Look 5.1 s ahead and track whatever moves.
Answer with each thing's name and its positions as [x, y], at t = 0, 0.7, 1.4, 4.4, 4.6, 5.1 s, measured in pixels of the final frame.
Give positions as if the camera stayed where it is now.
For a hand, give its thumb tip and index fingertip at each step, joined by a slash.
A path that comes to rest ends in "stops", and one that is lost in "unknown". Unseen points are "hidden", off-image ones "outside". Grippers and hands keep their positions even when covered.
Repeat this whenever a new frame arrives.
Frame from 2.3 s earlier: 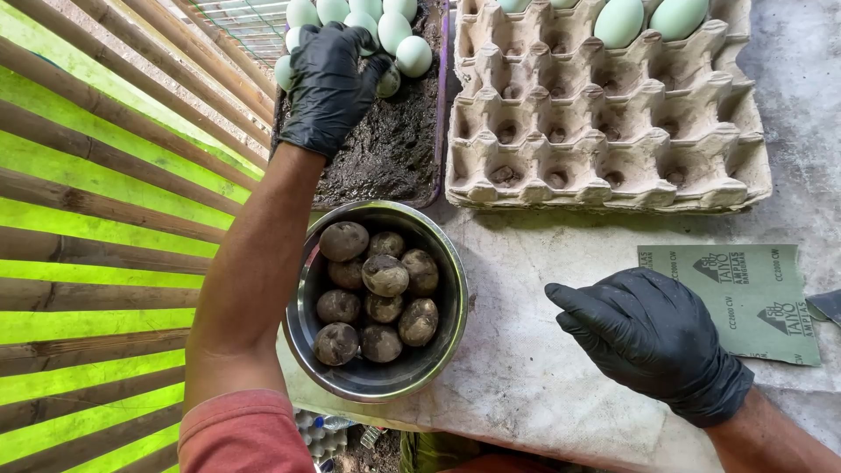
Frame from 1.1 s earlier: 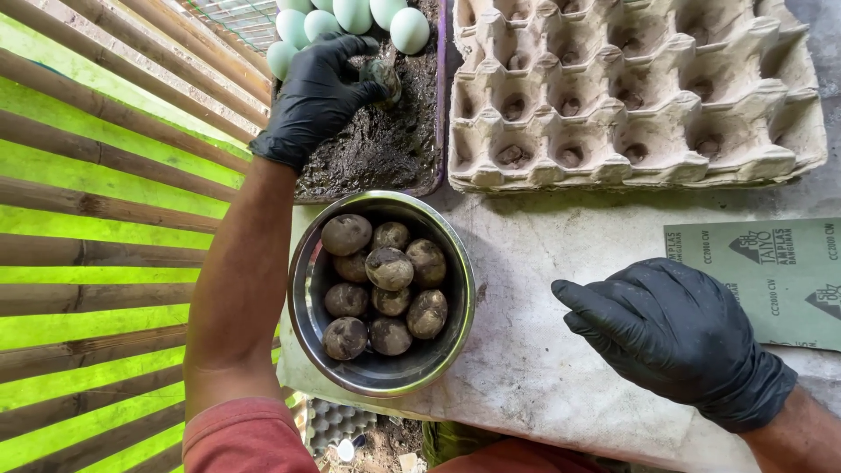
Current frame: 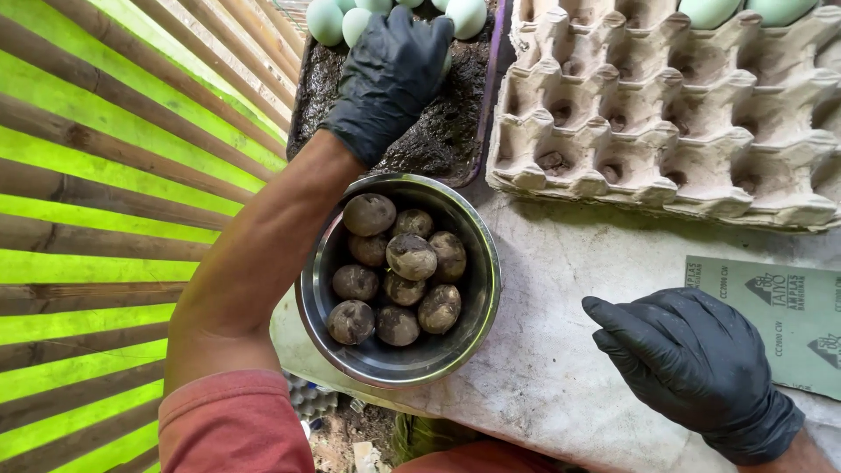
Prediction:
mud-coated duck egg: [440, 62] [453, 60] [451, 59] [433, 78] [420, 102] [420, 118]
left hand: [429, 32]/[429, 29] [457, 61]/[453, 40] [453, 53]/[446, 52] [443, 52]/[438, 61] [425, 64]/[410, 109] [426, 107]/[419, 103]
right hand: [603, 328]/[588, 302] [622, 311]/[611, 293] [631, 311]/[619, 293] [629, 320]/[618, 299] stops

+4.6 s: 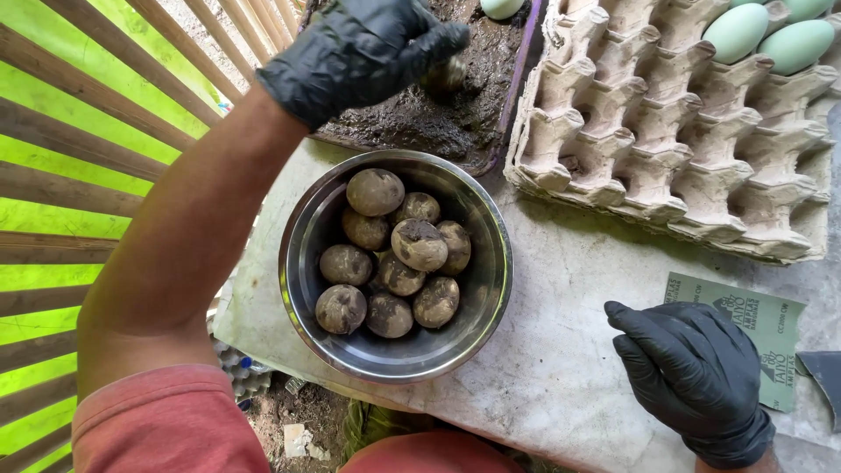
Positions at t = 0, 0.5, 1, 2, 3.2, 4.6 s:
mud-coated duck egg: [444, 75] [439, 93] [442, 66] [486, 60] [470, 71] [390, 74]
left hand: [463, 32]/[428, 81] [448, 82]/[441, 76] [465, 53]/outside [489, 42]/[464, 62] [473, 59]/[485, 74] [368, 77]/[388, 74]

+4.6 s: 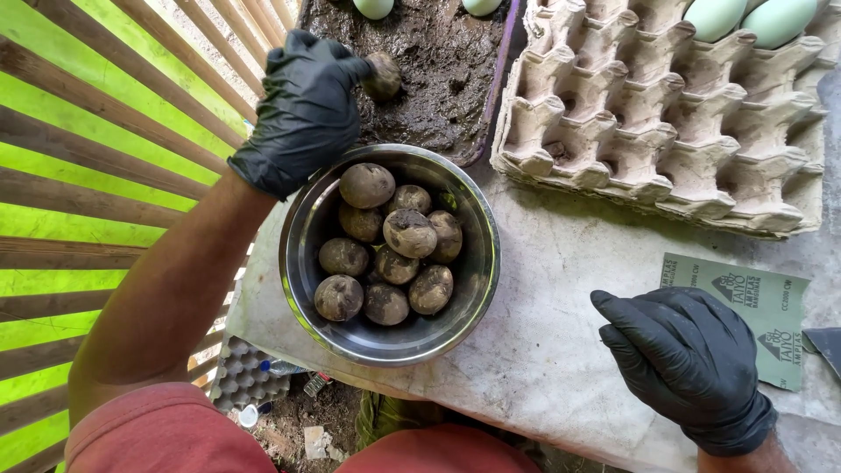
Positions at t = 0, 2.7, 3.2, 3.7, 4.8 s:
mud-coated duck egg: [380, 75] hidden [436, 36] [435, 42] [461, 128]

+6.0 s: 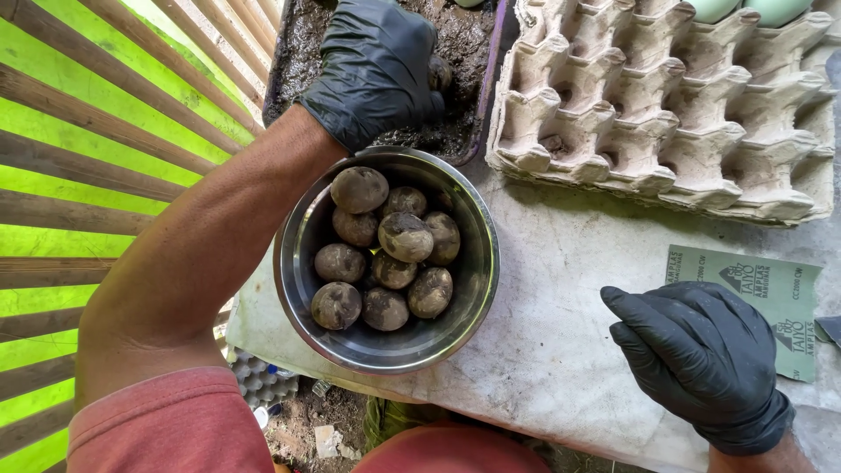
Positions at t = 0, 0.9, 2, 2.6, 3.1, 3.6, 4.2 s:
mud-coated duck egg: [436, 75] [420, 55] [415, 90] [403, 74] [462, 98] [457, 52] [431, 26]
left hand: [443, 100]/[405, 64] [422, 78]/[384, 57] [410, 70]/[379, 69] [409, 93]/[373, 69] [461, 120]/[425, 96] [443, 36]/[430, 52] [441, 49]/[402, 28]

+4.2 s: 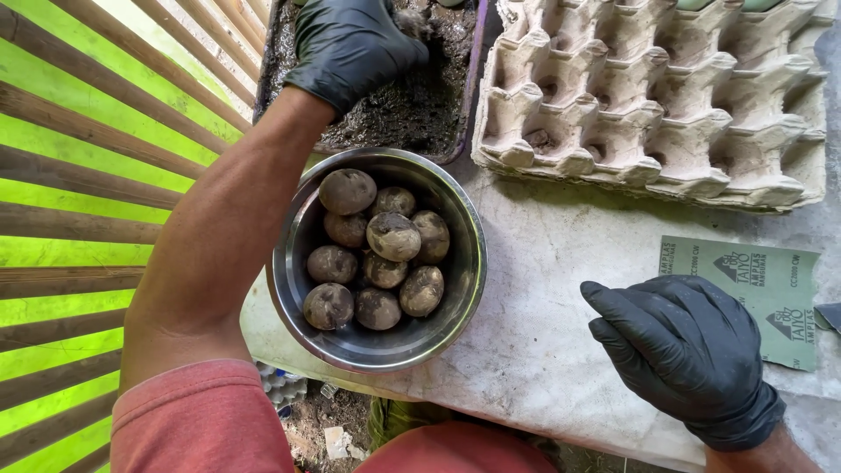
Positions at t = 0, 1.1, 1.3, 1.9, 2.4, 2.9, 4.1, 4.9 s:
mud-coated duck egg: [411, 29] [364, 47] [369, 39] [377, 84] [375, 58] [381, 81] [443, 92] [400, 51]
left hand: [424, 50]/[382, 32] [369, 59]/[339, 48] [383, 55]/[346, 22] [377, 104]/[373, 66] [375, 36]/[352, 11] [364, 63]/[358, 62] [453, 96]/[463, 67] [398, 70]/[390, 55]

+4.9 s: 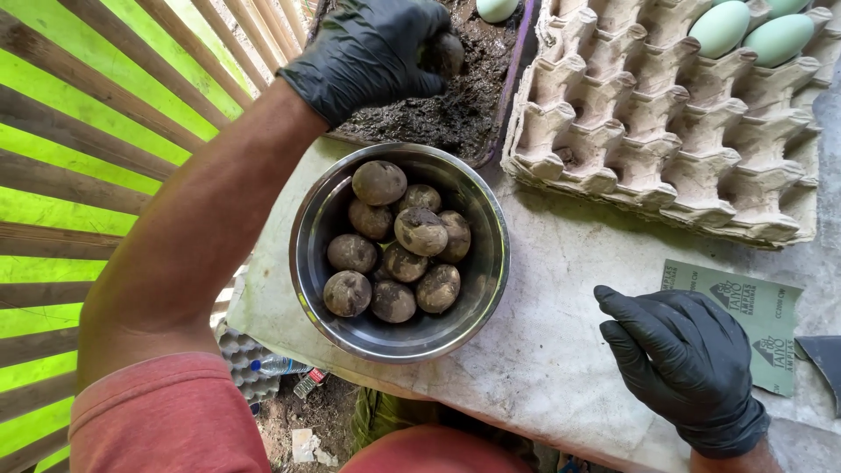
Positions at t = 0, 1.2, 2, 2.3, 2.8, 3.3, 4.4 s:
mud-coated duck egg: [442, 55] [403, 39] [436, 86] [447, 107] [458, 113] [432, 55] hidden
left hand: [437, 72]/[432, 57] [398, 14]/[366, 10] [438, 41]/[424, 44] [457, 71]/[434, 94] [461, 136]/[433, 114] [439, 67]/[424, 60] [412, 87]/[378, 70]

